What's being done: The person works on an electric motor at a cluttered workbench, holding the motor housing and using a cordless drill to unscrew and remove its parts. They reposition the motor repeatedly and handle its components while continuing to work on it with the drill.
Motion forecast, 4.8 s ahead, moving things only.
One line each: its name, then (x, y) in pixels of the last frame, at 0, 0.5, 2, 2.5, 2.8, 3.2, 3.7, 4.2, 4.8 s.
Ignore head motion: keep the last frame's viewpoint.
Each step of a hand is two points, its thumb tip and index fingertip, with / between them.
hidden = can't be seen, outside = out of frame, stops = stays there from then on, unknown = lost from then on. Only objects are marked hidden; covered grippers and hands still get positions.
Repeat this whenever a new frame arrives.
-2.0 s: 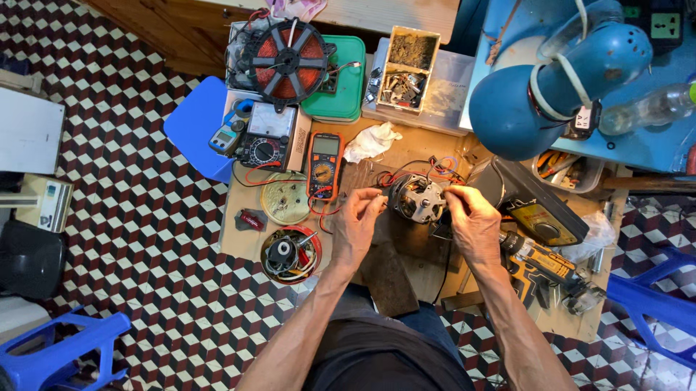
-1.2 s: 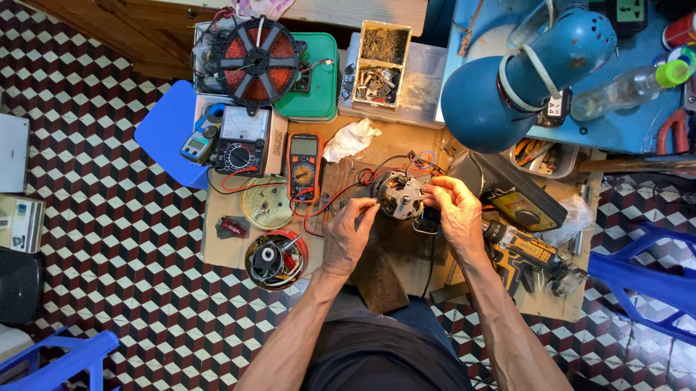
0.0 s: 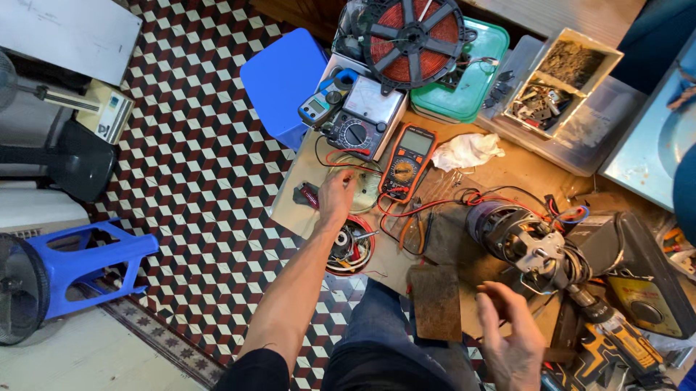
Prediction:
electric fan motor with metal end bracket: (530, 249) (530, 249) (530, 249) (530, 249) (530, 249) (530, 249) (518, 265) (519, 263) (524, 257)
left hand: (355, 179)/(350, 171) (359, 172)/(356, 167) (381, 221)/(373, 216) (369, 218)/(363, 214) (361, 241)/(356, 236) (421, 250)/(417, 238) (537, 238)/(535, 230) (534, 244)/(536, 232) (533, 241)/(550, 235)
right hand: (482, 301)/(490, 285) (428, 278)/(433, 266) (551, 328)/(554, 320) (530, 313)/(538, 316) (531, 309)/(541, 316) (531, 309)/(539, 316) (517, 314)/(532, 305) (513, 313)/(535, 303) (510, 309)/(544, 297)

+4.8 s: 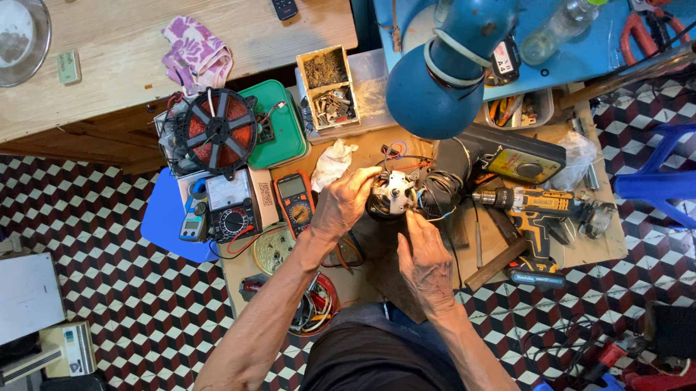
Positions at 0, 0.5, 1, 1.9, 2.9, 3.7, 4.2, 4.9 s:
electric fan motor with metal end bracket: (393, 193) (397, 191) (388, 186) (396, 194) (401, 178) (404, 173) stops
yellow and black cordless drill: (535, 211) (535, 211) (535, 211) (535, 211) (566, 209) (563, 148) (552, 127) (530, 125)
left hand: (373, 181)/(378, 169) (377, 170)/(376, 165) (386, 213)/(372, 156) (404, 220)/(374, 164) (434, 174)/(380, 161) (418, 174)/(360, 166) (415, 164)/(357, 162) (415, 167)/(360, 161)
right hand: (403, 237)/(409, 211) (404, 235)/(406, 209) (376, 172)/(372, 160) (475, 231)/(484, 214) (554, 248)/(581, 238) (494, 221)/(503, 189) (484, 202)/(490, 171) (485, 185)/(482, 154)

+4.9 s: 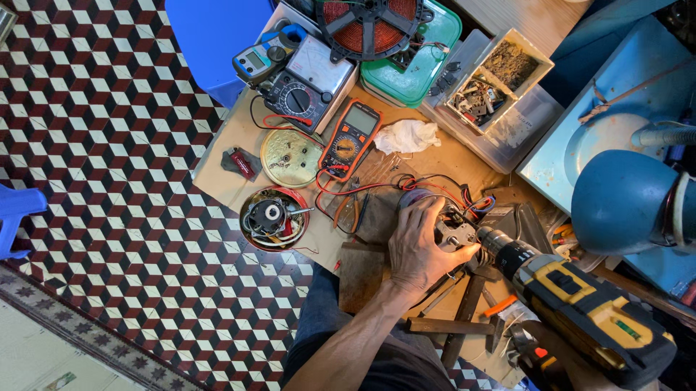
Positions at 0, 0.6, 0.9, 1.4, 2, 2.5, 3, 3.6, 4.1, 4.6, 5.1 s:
electric fan motor with metal end bracket: (452, 229) (453, 232) (453, 233) (452, 232) (453, 233) (450, 243) (450, 243) (452, 241) (450, 245) (457, 237) (459, 236)
yellow and black cordless drill: (582, 308) (586, 299) (585, 295) (576, 288) (573, 288) (599, 337) (565, 366) (559, 363) (543, 351) (563, 344) (558, 340)
left hand: (475, 248)/(441, 198) (471, 251)/(438, 200) (472, 252)/(439, 200) (472, 251)/(438, 201) (472, 254)/(438, 201) (445, 271)/(436, 209) (444, 272)/(434, 208) (443, 270)/(433, 206) (436, 272)/(433, 209) (442, 262)/(445, 200) (441, 262)/(445, 199)
right hand: (508, 316)/(526, 288) (530, 324)/(543, 294) (540, 328)/(550, 298) (549, 329)/(555, 300) (559, 331)/(566, 303) (548, 361)/(559, 330) (524, 387)/(532, 365) (520, 383)/(527, 362) (516, 380)/(526, 357) (521, 367)/(530, 341) (522, 366)/(531, 340)

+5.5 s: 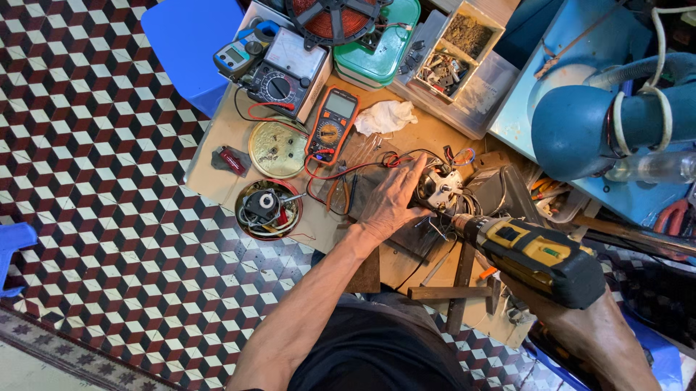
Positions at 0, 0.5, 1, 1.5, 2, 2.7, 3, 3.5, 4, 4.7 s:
electric fan motor with metal end bracket: (440, 188) (439, 189) (439, 188) (442, 184) (439, 178) (440, 178) (439, 178) (431, 176) (429, 176) (438, 179)
yellow and black cordless drill: (535, 258) (531, 259) (528, 256) (544, 266) (538, 233) (545, 216) (529, 208) (517, 197) (509, 203) (535, 232)
left hand: (429, 216)/(424, 153) (429, 216)/(423, 154) (429, 215)/(422, 156) (431, 212)/(421, 160) (434, 209)/(414, 153) (433, 210)/(416, 153) (433, 210)/(418, 155) (433, 207)/(408, 141) (430, 206)/(410, 145) (438, 213)/(418, 148)
right hand: (504, 285)/(509, 263) (500, 286)/(505, 256) (501, 281)/(511, 257) (513, 293)/(516, 263) (503, 263)/(509, 236) (503, 245)/(513, 233) (494, 243)/(494, 222) (487, 234)/(490, 208) (532, 257)/(500, 174) (535, 267)/(525, 203)

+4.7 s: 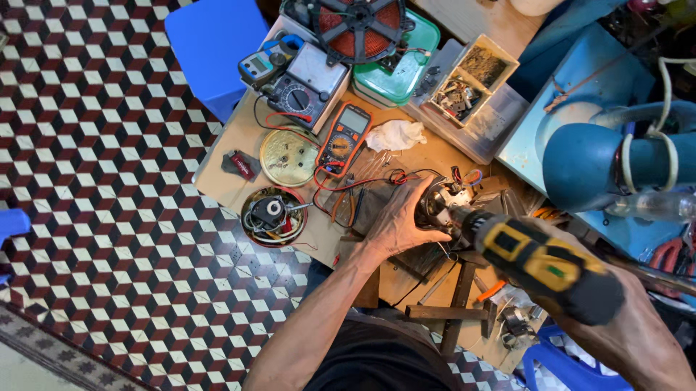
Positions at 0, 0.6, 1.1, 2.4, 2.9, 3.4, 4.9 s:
electric fan motor with metal end bracket: (447, 204) (452, 217) (452, 216) (451, 216) (453, 222) (451, 219) (448, 227)
yellow and black cordless drill: (542, 265) (570, 286) (572, 288) (561, 273) (559, 269) (548, 270) (627, 384)
left hand: (445, 238)/(430, 173) (458, 237)/(455, 187) (458, 238)/(455, 188) (458, 240)/(455, 190) (457, 242)/(455, 194) (457, 240)/(455, 192) (454, 253)/(451, 195)
right hand: (540, 300)/(533, 236) (532, 302)/(537, 288) (535, 308)/(537, 298) (530, 294)/(534, 282) (534, 290)/(536, 261) (540, 287)/(539, 227) outside/(609, 368)

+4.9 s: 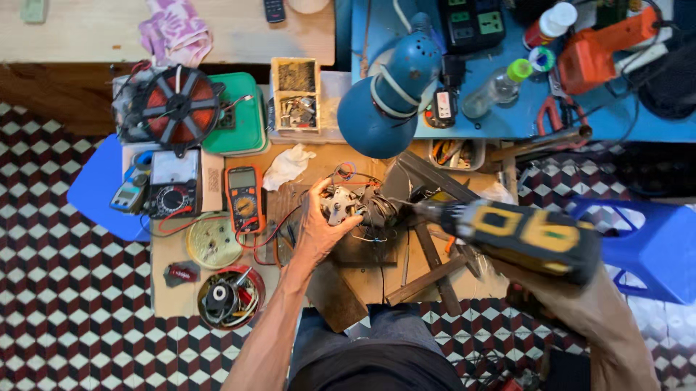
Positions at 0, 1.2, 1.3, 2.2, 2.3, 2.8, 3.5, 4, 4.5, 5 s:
electric fan motor with metal end bracket: (339, 204) (335, 189) (338, 189) (334, 182) (332, 181) (334, 180) (339, 191) (344, 205) (332, 234) (316, 231)
yellow and black cordless drill: (520, 239) (452, 277) (454, 277) (444, 280) (439, 277) (418, 275) stops
black fan stand with yellow control panel: (430, 181) (430, 181) (430, 181) (430, 181) (430, 181) (430, 181) (430, 181) (436, 188) (442, 187) (412, 180)
left hand: (358, 222)/(324, 179) (340, 216)/(326, 170) (344, 215)/(329, 168) (338, 174)/(329, 169) (337, 174)/(326, 169) (339, 180)/(321, 167) (340, 173)/(338, 189) (340, 182)/(336, 192) (313, 209)/(331, 240) (289, 211)/(312, 249)
right hand: (502, 269)/(501, 235) (435, 270)/(432, 273) (428, 272)/(430, 274) (420, 270)/(416, 276) (413, 271)/(410, 277) (315, 261)/(311, 235) (382, 244)/(382, 240) (399, 194)/(391, 192) (392, 211)/(394, 209) (370, 197)/(368, 201)

